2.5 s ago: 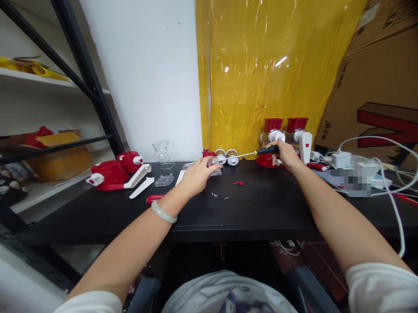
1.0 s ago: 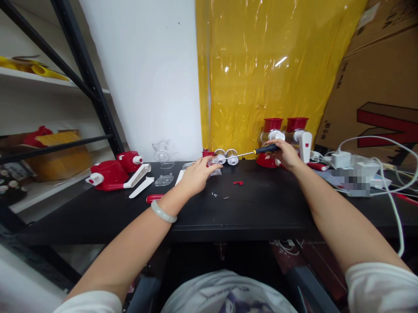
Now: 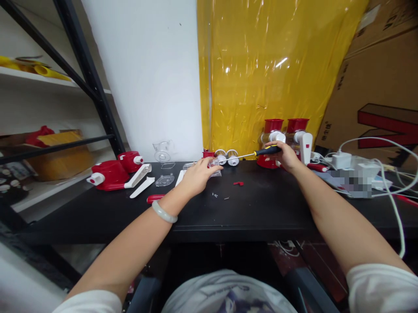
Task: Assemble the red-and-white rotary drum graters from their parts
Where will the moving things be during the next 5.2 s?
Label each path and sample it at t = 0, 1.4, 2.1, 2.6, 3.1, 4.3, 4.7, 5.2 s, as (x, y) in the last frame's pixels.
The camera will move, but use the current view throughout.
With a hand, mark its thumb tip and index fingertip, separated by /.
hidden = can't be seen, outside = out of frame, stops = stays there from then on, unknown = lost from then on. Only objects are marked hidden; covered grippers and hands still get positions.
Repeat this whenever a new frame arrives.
black-and-yellow screwdriver: (254, 154) (253, 155) (254, 155) (253, 152) (254, 153) (255, 155) (257, 153) (269, 151)
left hand: (202, 175)/(221, 168) (203, 175)/(221, 168) (204, 175)/(223, 168) (204, 175)/(222, 167) (204, 175)/(223, 167) (207, 177)/(224, 170) (208, 179)/(227, 170) (216, 176)/(220, 155)
right hand: (274, 144)/(268, 146) (269, 144)/(270, 146) (270, 144)/(272, 150) (269, 144)/(269, 144) (268, 141)/(272, 148) (268, 142)/(271, 151) (272, 142)/(272, 149) (288, 140)/(289, 142)

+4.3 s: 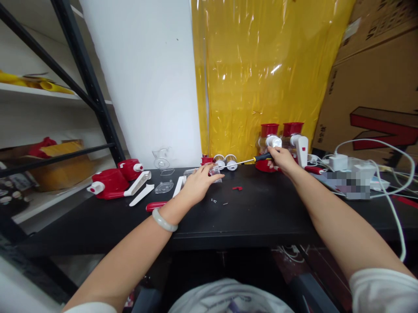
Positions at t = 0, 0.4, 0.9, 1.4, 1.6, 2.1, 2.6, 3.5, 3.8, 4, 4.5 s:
black-and-yellow screwdriver: (253, 159) (255, 158) (267, 155) (246, 174) (246, 175) (246, 174) (249, 170) (255, 163) stops
clear plastic grater housing with red insert: (214, 172) (215, 172) (214, 164) (210, 164) stops
left hand: (206, 183)/(223, 176) (207, 184)/(225, 175) (215, 182)/(218, 161) (215, 177)/(204, 157) (215, 179)/(203, 157) (215, 172)/(202, 156) (212, 167)/(206, 162) (218, 181)/(217, 180) stops
right hand: (265, 147)/(268, 155) (269, 147)/(270, 153) (284, 144)/(285, 146) (259, 156)/(260, 159) (258, 156)/(260, 159) (258, 157)/(260, 159) (263, 154)/(265, 157) (272, 150)/(272, 152) stops

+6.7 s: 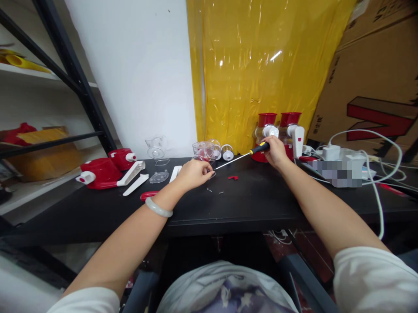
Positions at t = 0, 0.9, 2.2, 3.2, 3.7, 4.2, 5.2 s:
black-and-yellow screwdriver: (248, 154) (251, 152) (266, 144) (263, 149) (261, 149) (259, 149) (255, 150)
clear plastic grater housing with red insert: (206, 150) (206, 150) (211, 159) stops
left hand: (211, 173)/(210, 174) (215, 165)/(209, 162) (207, 171)/(210, 149) (208, 174)/(215, 151) stops
right hand: (265, 139)/(266, 141) (269, 137)/(270, 140) (290, 130)/(290, 133) (284, 132)/(285, 135) (281, 132)/(281, 137) unknown

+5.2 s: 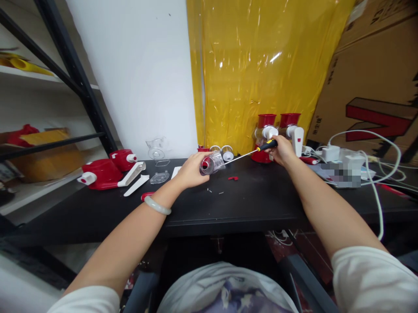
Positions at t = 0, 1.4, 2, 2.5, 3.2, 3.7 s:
right hand: (272, 137)/(273, 137) (275, 134)/(274, 137) (276, 134)/(273, 137) (277, 130)/(272, 137) (274, 132)/(272, 138) (272, 134)/(271, 137)

